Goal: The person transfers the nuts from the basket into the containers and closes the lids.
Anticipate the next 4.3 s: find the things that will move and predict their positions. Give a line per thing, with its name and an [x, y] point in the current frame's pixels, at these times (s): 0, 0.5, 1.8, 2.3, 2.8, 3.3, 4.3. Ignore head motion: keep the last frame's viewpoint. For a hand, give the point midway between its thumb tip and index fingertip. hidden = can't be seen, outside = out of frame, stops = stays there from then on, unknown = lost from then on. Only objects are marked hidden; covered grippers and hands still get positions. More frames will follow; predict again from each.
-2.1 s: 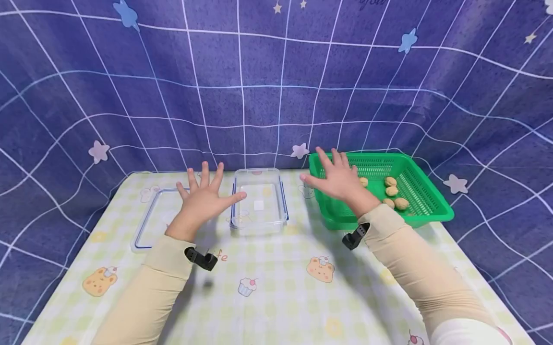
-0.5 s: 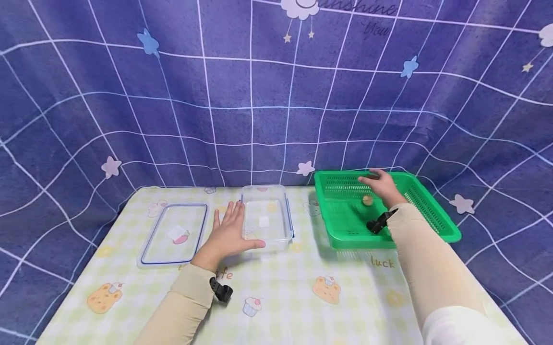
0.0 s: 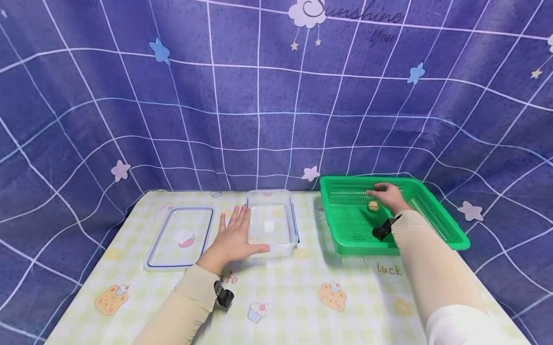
tan walnut: [373, 205] [373, 206] [367, 201] [360, 195] [350, 188] [338, 182] [302, 182]
right hand: [365, 189] [362, 199] [361, 203] [354, 196] [342, 188] [331, 183] [295, 182]

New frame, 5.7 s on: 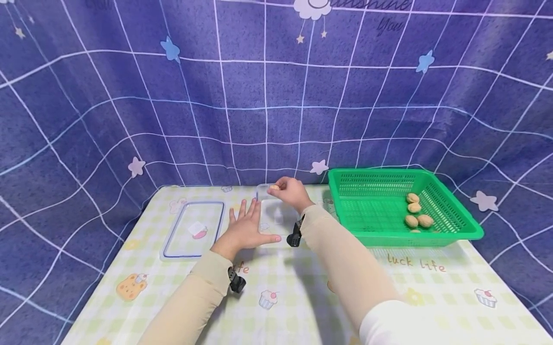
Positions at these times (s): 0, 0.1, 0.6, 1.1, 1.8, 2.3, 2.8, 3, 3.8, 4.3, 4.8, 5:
tan walnut: [274, 189] [273, 189] [268, 191] [272, 228] stops
right hand: [266, 190] [265, 190] [262, 189] [279, 175] [319, 163] [357, 159] [379, 160] [385, 161] [406, 177] [406, 186] [404, 194] [403, 197]

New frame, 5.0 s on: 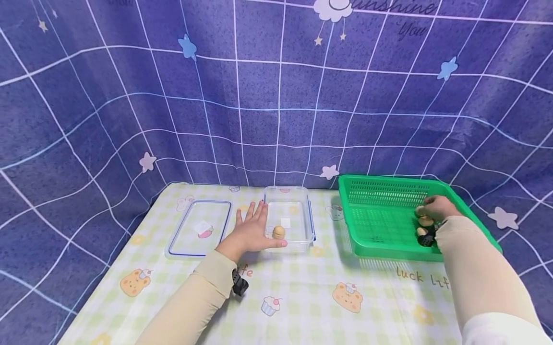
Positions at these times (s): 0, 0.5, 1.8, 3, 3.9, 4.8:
tan walnut: [420, 211] [417, 211] [401, 189] [360, 173] [330, 172] [308, 177]
right hand: [416, 207] [412, 212] [394, 188] [353, 173] [323, 172] [300, 177]

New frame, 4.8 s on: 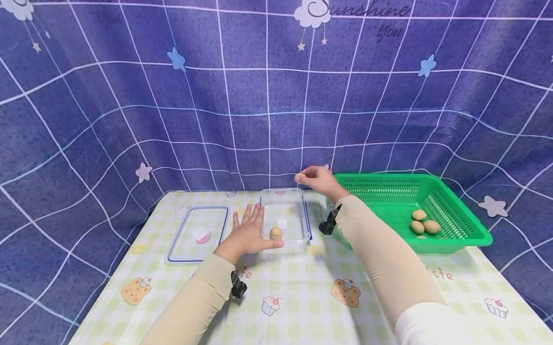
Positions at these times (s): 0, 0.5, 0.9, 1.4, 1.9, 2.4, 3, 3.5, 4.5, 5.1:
tan walnut: [299, 177] [287, 183] [279, 188] [274, 192] [273, 195] [270, 206] stops
right hand: [293, 178] [280, 184] [272, 189] [267, 193] [266, 194] [267, 191] [283, 175] [324, 162] [392, 174] [408, 190]

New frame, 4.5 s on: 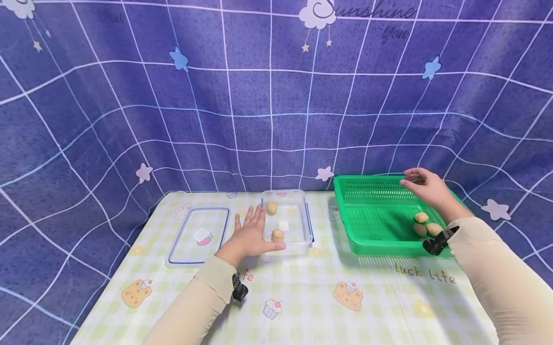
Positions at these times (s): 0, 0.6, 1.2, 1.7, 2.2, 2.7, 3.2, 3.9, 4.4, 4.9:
tan walnut: [420, 229] [420, 229] [420, 229] [420, 229] [419, 228] [417, 226] [410, 214] [388, 206] [372, 202] [352, 199]
right hand: [396, 176] [411, 193] [413, 206] [408, 217] [409, 225] [407, 225] [401, 212] [379, 204] [363, 199] [345, 197]

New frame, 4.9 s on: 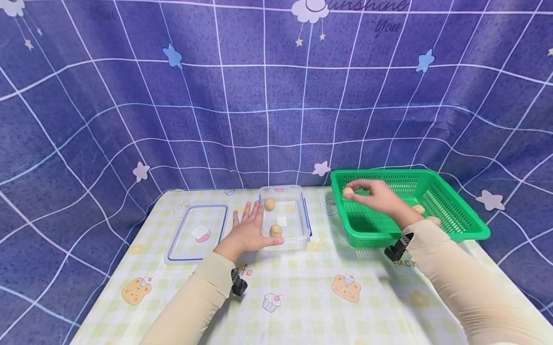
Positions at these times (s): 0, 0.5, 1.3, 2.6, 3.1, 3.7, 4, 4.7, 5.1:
tan walnut: [348, 193] [329, 194] [305, 199] hidden hidden hidden hidden hidden hidden
right hand: [341, 191] [321, 193] [297, 198] [358, 183] [383, 181] [399, 190] [403, 197] [406, 201] [405, 209]

